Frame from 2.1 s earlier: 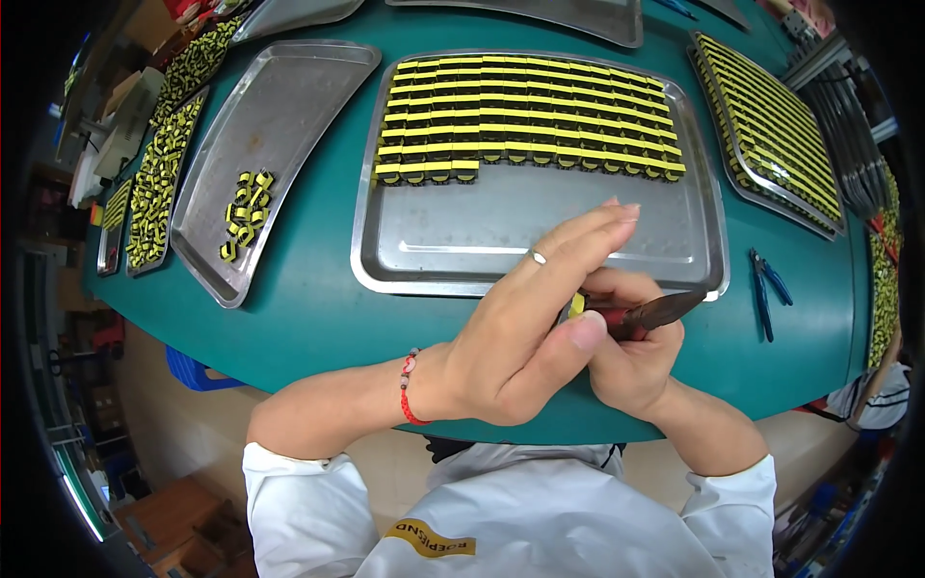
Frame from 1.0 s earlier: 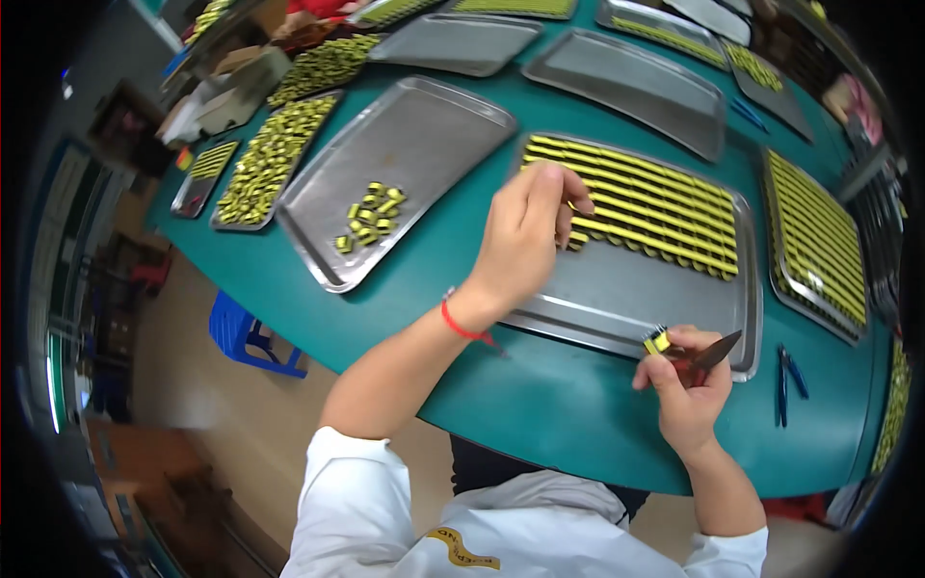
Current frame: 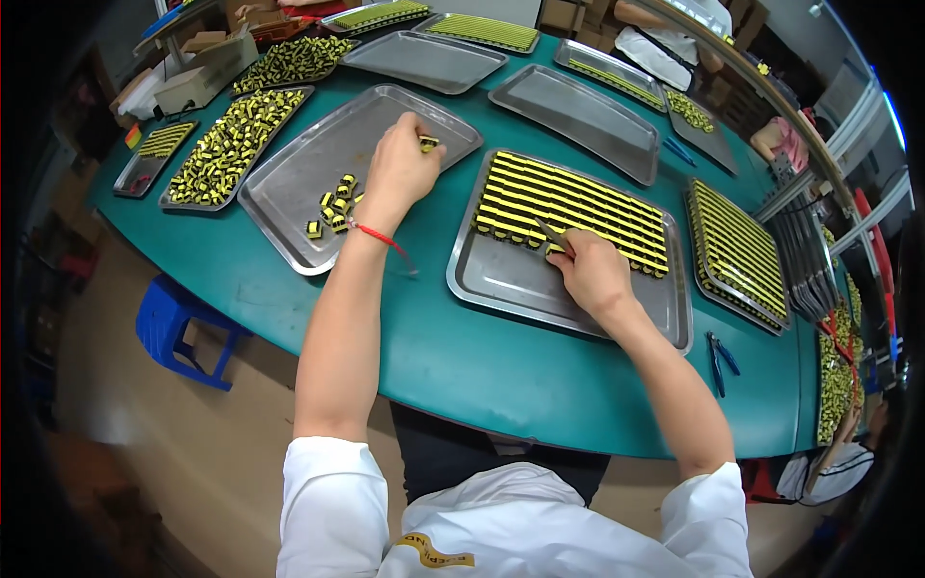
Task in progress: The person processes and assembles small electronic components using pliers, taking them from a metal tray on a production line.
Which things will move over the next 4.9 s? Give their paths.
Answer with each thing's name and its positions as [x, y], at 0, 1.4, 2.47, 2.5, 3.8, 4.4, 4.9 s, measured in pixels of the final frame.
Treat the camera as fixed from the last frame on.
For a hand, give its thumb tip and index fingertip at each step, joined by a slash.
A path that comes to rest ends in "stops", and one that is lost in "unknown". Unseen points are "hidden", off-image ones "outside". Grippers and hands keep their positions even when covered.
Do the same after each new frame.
red-handled pliers: [559, 241] [603, 349] [601, 341] [601, 340] [627, 333] [638, 339] [631, 345]
dark square metal block: hidden [567, 307] [563, 289] [562, 288] [570, 310] [575, 296] [597, 289]
yellow and black transformer: [428, 143] [600, 294] [591, 278] [591, 277] [598, 307] [613, 313] [589, 321]
left hand: [432, 151]/[415, 136] [587, 304]/[619, 269] [583, 292]/[611, 266] [584, 291]/[609, 264] [602, 316]/[603, 302] [576, 253]/[610, 287] [591, 260]/[621, 265]
right hand: [553, 257]/[569, 255] [609, 390]/[587, 376] [611, 383]/[585, 365] [612, 384]/[585, 366] [589, 323]/[620, 303] [595, 330]/[626, 306] [585, 340]/[600, 304]

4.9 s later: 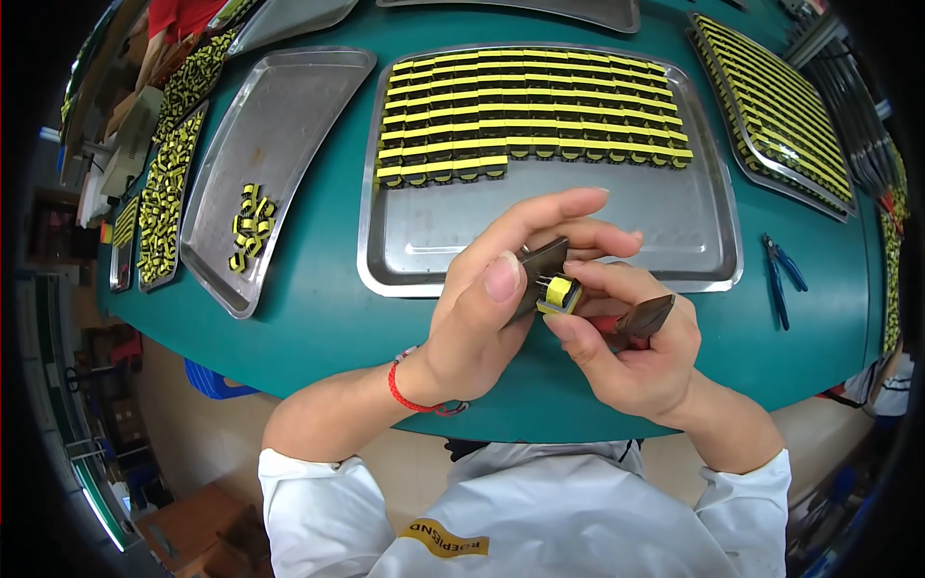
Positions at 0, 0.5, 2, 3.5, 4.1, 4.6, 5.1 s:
red-handled pliers: [633, 324] [619, 324] [602, 303] [627, 299] [624, 303] [618, 315] [641, 370]
dark square metal block: [536, 273] [548, 262] [517, 274] [526, 311] [563, 323] [517, 287] [471, 252]
yellow and black transformer: [559, 295] [554, 296] [536, 264] [544, 305] [552, 301] [558, 299] [577, 312]
left hand: [482, 251]/[596, 191] [509, 252]/[603, 201] [519, 190]/[579, 200] [563, 285]/[602, 208] [588, 325]/[627, 211] [579, 319]/[616, 223] [524, 209]/[560, 206]
right hand: [560, 323]/[573, 264] [554, 320]/[568, 272] [566, 281]/[555, 243] [566, 341]/[568, 278] [561, 317]/[558, 270] [550, 317]/[559, 282] [554, 335]/[596, 286]

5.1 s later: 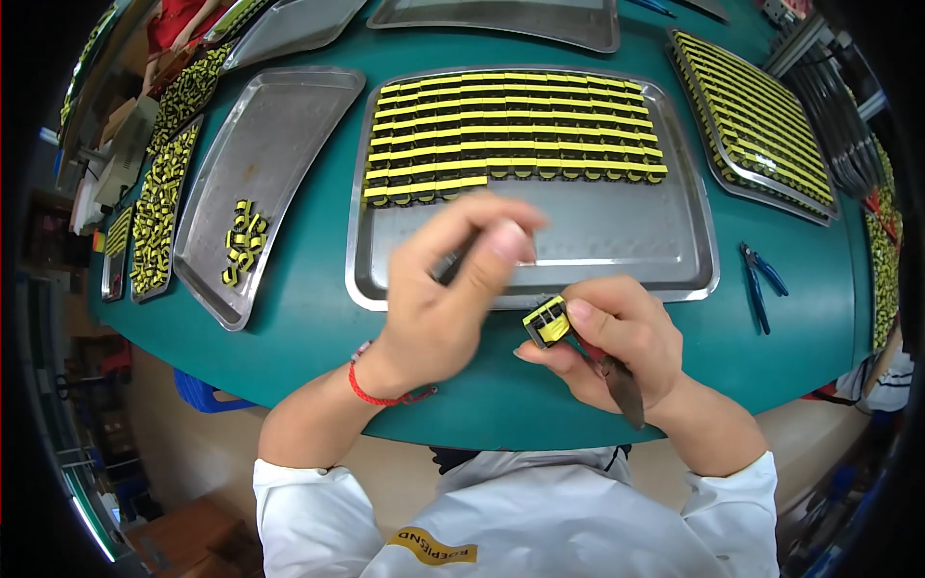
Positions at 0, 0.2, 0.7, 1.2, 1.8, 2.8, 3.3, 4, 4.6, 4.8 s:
red-handled pliers: [613, 376] [612, 370] [590, 233] [523, 169] [535, 352] [644, 229] [625, 250] [655, 285] [579, 326] [585, 325]
dark square metal block: [449, 267] [482, 281] hidden hidden hidden [522, 269] [515, 295] [484, 266] [501, 303] [511, 313]
yellow and black transformer: [548, 321] [556, 312] [541, 240] [511, 183] [499, 186] stops
yellow and black transformer: hidden hidden hidden hidden hidden [578, 257] [570, 278] [532, 236] [548, 254] [555, 264]
left hand: [497, 227]/[534, 223] [546, 272]/[560, 264] [453, 159]/[433, 161] [453, 165]/[435, 154] [369, 124]/[361, 131] [576, 280]/[585, 240] [585, 307]/[584, 251] [544, 261]/[539, 206] [532, 273]/[562, 222] [531, 277]/[570, 229]
right hand: [530, 345]/[565, 296] [530, 335]/[574, 305] [546, 260]/[550, 227] [521, 193]/[533, 180] [521, 362]/[531, 354] [607, 256]/[589, 233] [603, 280]/[578, 265] [619, 333]/[602, 300] [600, 388]/[556, 370] [598, 386]/[571, 373]

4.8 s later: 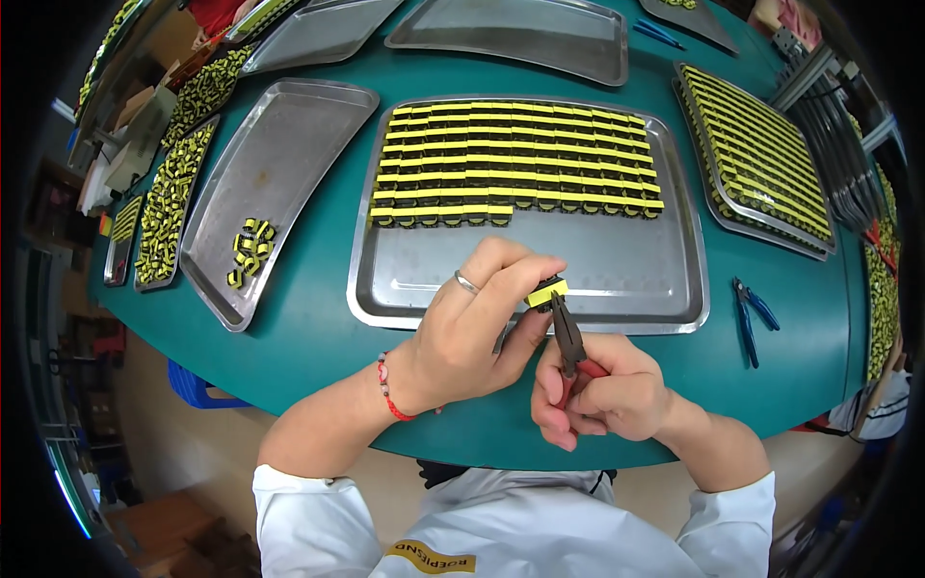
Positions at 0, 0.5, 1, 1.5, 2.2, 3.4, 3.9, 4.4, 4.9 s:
red-handled pliers: [572, 353] [566, 349] [557, 350] [564, 343] [608, 327] [585, 327] [611, 307] [600, 324] [595, 322]
dark square metal block: [502, 337] [495, 326] [488, 307] [488, 314] [511, 316] [517, 323] [509, 296] [536, 338] [547, 325]
yellow and black transformer: [546, 293] [540, 286] [535, 274] [538, 272] [556, 300] [538, 318] [541, 323] [545, 328] [554, 299]
left hand: [524, 304]/[562, 262] [529, 303]/[556, 262] [536, 287]/[546, 251] [529, 289]/[546, 249] [565, 311]/[565, 288] [514, 268]/[586, 266] [537, 277]/[544, 236] [552, 334]/[592, 258] [568, 351]/[594, 249]
right hand: [581, 410]/[556, 397] [580, 410]/[550, 394] [576, 410]/[537, 397] [583, 408]/[553, 390] [549, 326]/[581, 289] [537, 339]/[553, 304] [567, 315]/[569, 283] [539, 354]/[548, 306] [553, 344]/[544, 304]

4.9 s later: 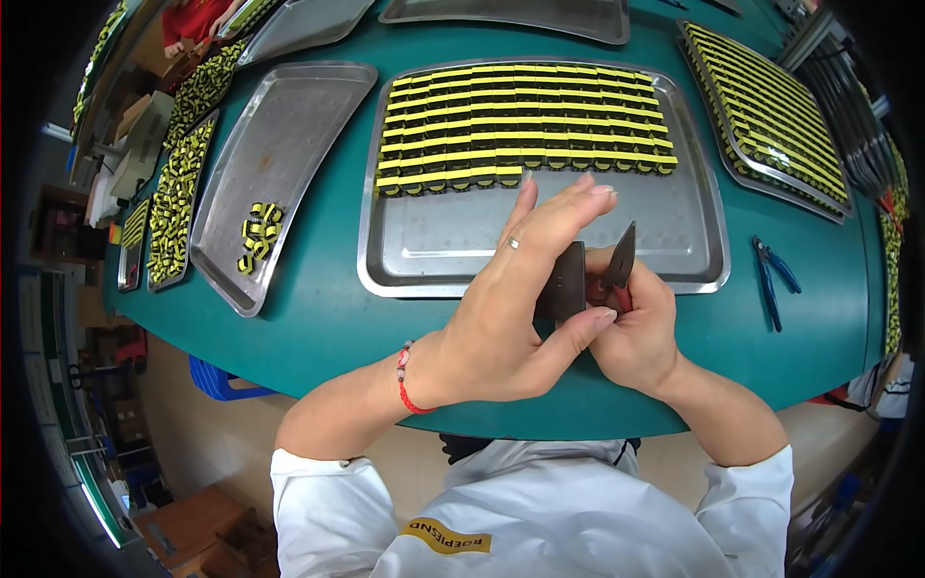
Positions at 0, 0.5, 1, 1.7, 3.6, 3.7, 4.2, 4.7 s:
red-handled pliers: [614, 280] [620, 284] [629, 187] [559, 158] [586, 303] [585, 309] [596, 302] [593, 323]
dark square metal block: [564, 283] [544, 283] hidden hidden [501, 241] [498, 241] [504, 248] [510, 274]
yellow and black transformer: [568, 260] [571, 235] [573, 213] [531, 174] stops
left hand: [588, 312]/[608, 199] [574, 262]/[607, 232] [477, 141]/[471, 141] [453, 115]/[434, 128] [559, 247]/[552, 201] [554, 254]/[552, 208] [564, 248]/[556, 198] [503, 230]/[579, 231]
right hand: [572, 306]/[560, 264] [556, 307]/[569, 272] [578, 222]/[589, 187] [550, 179]/[571, 164] [593, 361]/[559, 333] [594, 370]/[558, 343] [601, 368]/[567, 339] [607, 384]/[566, 366]

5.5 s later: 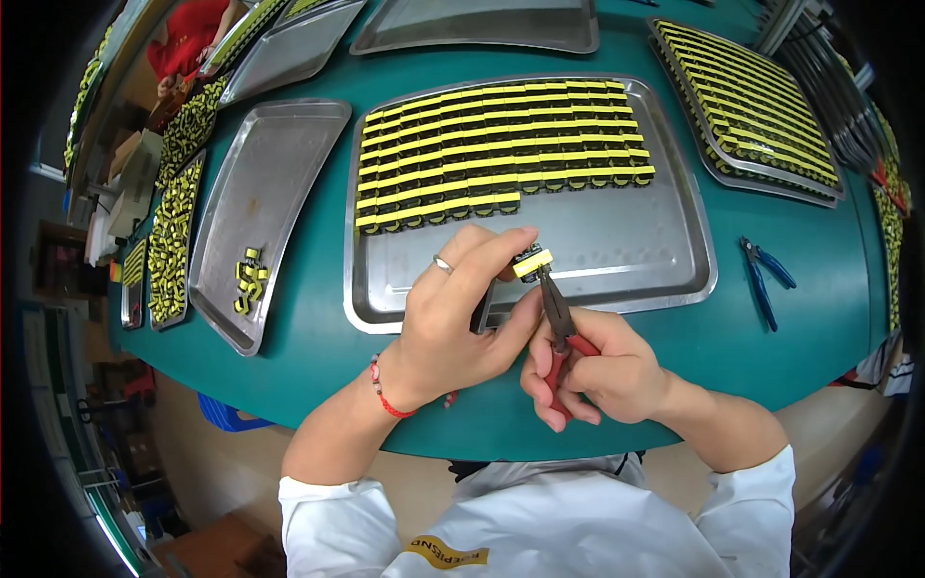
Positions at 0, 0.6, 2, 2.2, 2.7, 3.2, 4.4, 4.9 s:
red-handled pliers: [562, 331] [560, 342] [546, 344] [548, 342] [591, 318] [603, 325] [599, 312] [603, 300]
dark square metal block: [483, 308] [491, 323] [479, 319] [477, 318] [491, 308] [492, 293] [507, 307] [502, 294]
yellow and black transformer: [532, 263] [527, 279] [520, 278] [519, 280] [537, 296] [538, 309] [520, 301] [508, 298]
left hand: [519, 289]/[539, 234] [503, 291]/[528, 257] [529, 285]/[520, 261] [530, 285]/[521, 265] [557, 309]/[543, 291] [427, 230]/[537, 229] [493, 240]/[563, 239] [523, 264]/[534, 227]
right hand: [578, 389]/[544, 368] [570, 396]/[539, 380] [571, 399]/[537, 390] [571, 396]/[534, 388] [538, 331]/[566, 289] [544, 337]/[550, 288] [547, 327]/[548, 275] [555, 307]/[552, 269]

